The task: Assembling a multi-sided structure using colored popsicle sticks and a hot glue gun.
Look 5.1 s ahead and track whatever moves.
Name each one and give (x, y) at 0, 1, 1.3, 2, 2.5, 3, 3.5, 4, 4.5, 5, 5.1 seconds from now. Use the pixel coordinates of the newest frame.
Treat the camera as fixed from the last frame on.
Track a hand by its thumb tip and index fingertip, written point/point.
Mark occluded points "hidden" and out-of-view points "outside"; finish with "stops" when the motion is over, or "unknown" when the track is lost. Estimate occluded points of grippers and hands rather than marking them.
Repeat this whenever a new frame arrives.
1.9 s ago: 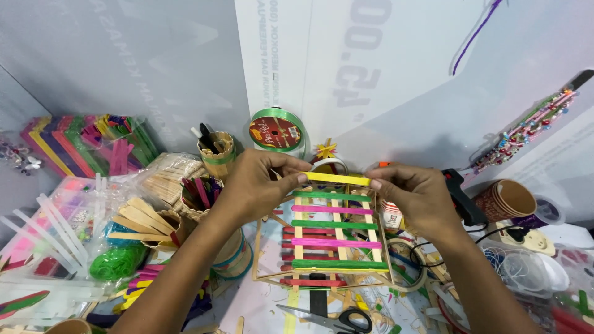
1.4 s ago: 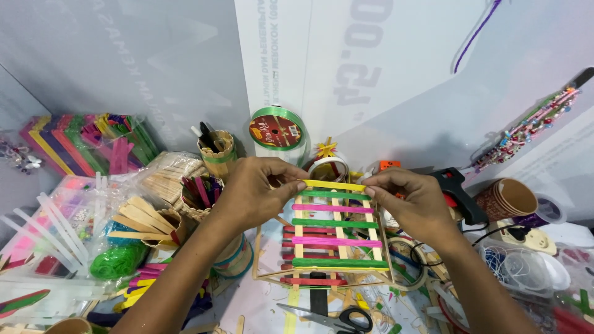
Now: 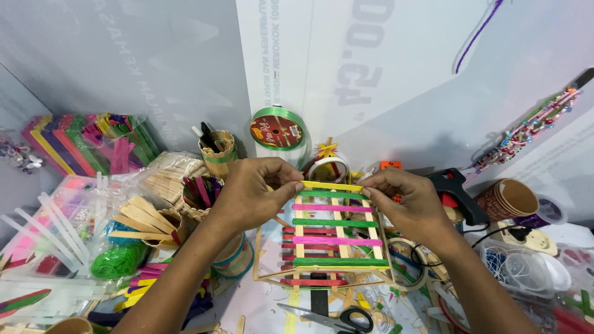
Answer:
yellow popsicle stick: (332, 186) (331, 189) (332, 190) (334, 174) (337, 227) (346, 232) (351, 262) (353, 270) (339, 271) stops
colored popsicle stick structure: (329, 238) (329, 238) (329, 238) (329, 238) (329, 238) (336, 240) (340, 264) (341, 270) (330, 270) stops
black hot glue gun: (455, 189) (455, 189) (455, 189) (455, 189) (455, 189) (455, 189) (443, 183) (444, 181) (465, 183) (434, 219) (432, 219)
left hand: (296, 187)/(300, 180) (288, 175)/(297, 174) (285, 179)/(293, 174) (286, 187)/(294, 181) (302, 211)/(287, 252) (310, 224)/(290, 252) (317, 253)/(290, 277) (318, 261)/(294, 286) (303, 264)/(286, 290) (302, 267)/(278, 288) (301, 266)/(279, 288)
right hand: (366, 190)/(359, 183) (377, 183)/(365, 176) (373, 187)/(363, 181) (372, 187)/(367, 187) (379, 227)/(374, 230) (386, 223)/(392, 224) (444, 200)/(462, 181) (452, 194)/(473, 173) (464, 208)/(474, 195) (428, 238)/(420, 233) (425, 237)/(419, 235)

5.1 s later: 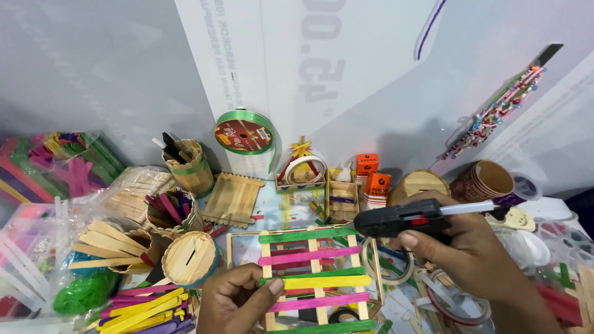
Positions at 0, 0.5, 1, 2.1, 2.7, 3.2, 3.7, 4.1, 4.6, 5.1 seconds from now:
yellow popsicle stick: (322, 282) (323, 282) (323, 282) (325, 283) (325, 282) (341, 286) (361, 286) stops
colored popsicle stick structure: (311, 281) (311, 282) (312, 281) (313, 281) (313, 280) (323, 282) (336, 278) stops
black hot glue gun: (407, 220) (404, 220) (404, 219) (404, 219) (405, 218) (443, 199) (389, 223) (382, 226) (376, 224) (375, 226)
left hand: (281, 278)/(259, 304) (284, 279)/(264, 305) (283, 279)/(263, 307) (285, 280)/(261, 309) (286, 280)/(260, 308) (306, 281)/(274, 312) (339, 283)/(308, 315) stops
right hand: (404, 235)/(398, 233) (399, 232)/(393, 242) (399, 231)/(394, 237) (398, 233)/(393, 228) (401, 231)/(396, 236) (440, 207)/(434, 191) (396, 242)/(383, 209) (390, 245)/(381, 218) stops

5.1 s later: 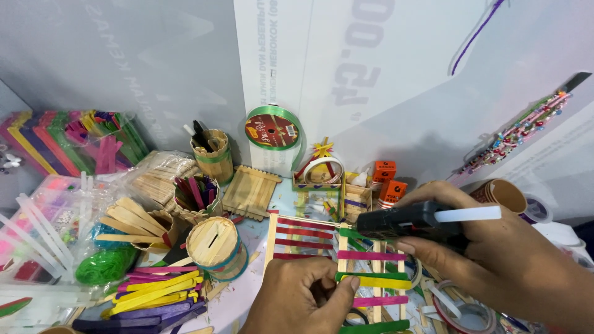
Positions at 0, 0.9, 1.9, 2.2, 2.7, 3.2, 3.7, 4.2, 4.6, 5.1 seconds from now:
yellow popsicle stick: (379, 282) (374, 278) (327, 237) (327, 238) (328, 224) (319, 192) stops
colored popsicle stick structure: (355, 272) (353, 269) (321, 248) stops
black hot glue gun: (407, 222) (414, 219) (442, 189) (452, 188) stops
left hand: (358, 278)/(323, 305) (351, 275)/(316, 302) (293, 234)/(272, 266) (292, 237)/(274, 241) (298, 233)/(289, 214) (284, 194)/(285, 182) (283, 196)/(284, 187) (281, 195)/(283, 186) (281, 194)/(282, 188) (282, 196)/(283, 191)
right hand: (407, 246)/(401, 216) (413, 241)/(407, 212) (444, 178)/(460, 190) (406, 219)/(405, 203) (373, 228)/(371, 230) (358, 195)/(355, 199) (356, 196)/(353, 201) stops

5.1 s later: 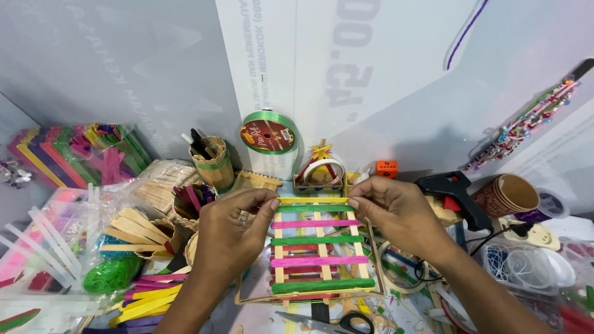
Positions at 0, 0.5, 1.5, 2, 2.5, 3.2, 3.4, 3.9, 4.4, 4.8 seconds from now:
right hand: (352, 202)/(349, 206) (352, 203)/(349, 206) (358, 197)/(349, 198) (355, 199)/(348, 201) (353, 201)/(348, 200) (351, 200)/(345, 199) (352, 200)/(344, 200) (358, 189)/(350, 202) (349, 197)/(347, 202) (350, 197)/(344, 203)

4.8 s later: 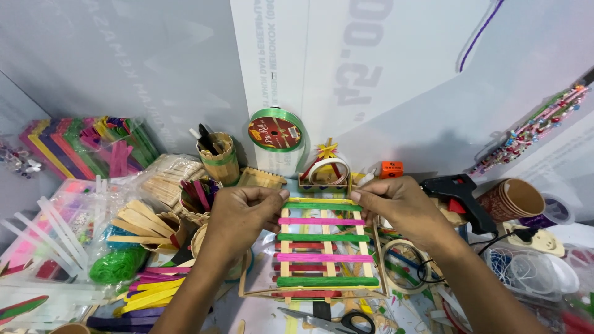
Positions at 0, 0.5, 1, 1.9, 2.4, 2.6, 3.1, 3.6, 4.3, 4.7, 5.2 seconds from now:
left hand: (284, 195)/(285, 198) (286, 196)/(286, 199) (286, 196)/(285, 200) (285, 196)/(291, 188) (286, 200)/(297, 204) (287, 200)/(292, 207) (292, 201)/(295, 204) stops

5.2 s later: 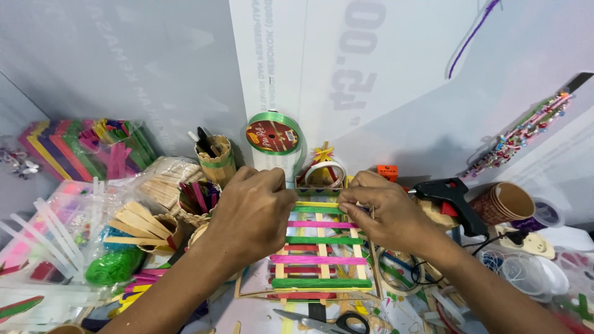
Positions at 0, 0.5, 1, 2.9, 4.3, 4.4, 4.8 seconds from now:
yellow popsicle stick: (316, 204) (316, 204) (317, 206) (311, 205) (318, 184) (315, 185) (314, 188)
colored popsicle stick structure: (316, 251) (316, 251) (316, 251) (316, 251) (320, 230) stops
left hand: (284, 203)/(292, 202) (284, 203)/(291, 204) (284, 204)/(292, 203) (245, 217)/(247, 209) (284, 270)/(278, 264) (284, 270)/(276, 266) (284, 276)/(273, 244)
right hand: (347, 206)/(338, 204) (347, 205)/(338, 204) (346, 206)/(338, 205) (569, 165)/(544, 174) (363, 275)/(369, 272) (362, 275)/(366, 273) (370, 272)/(370, 246)

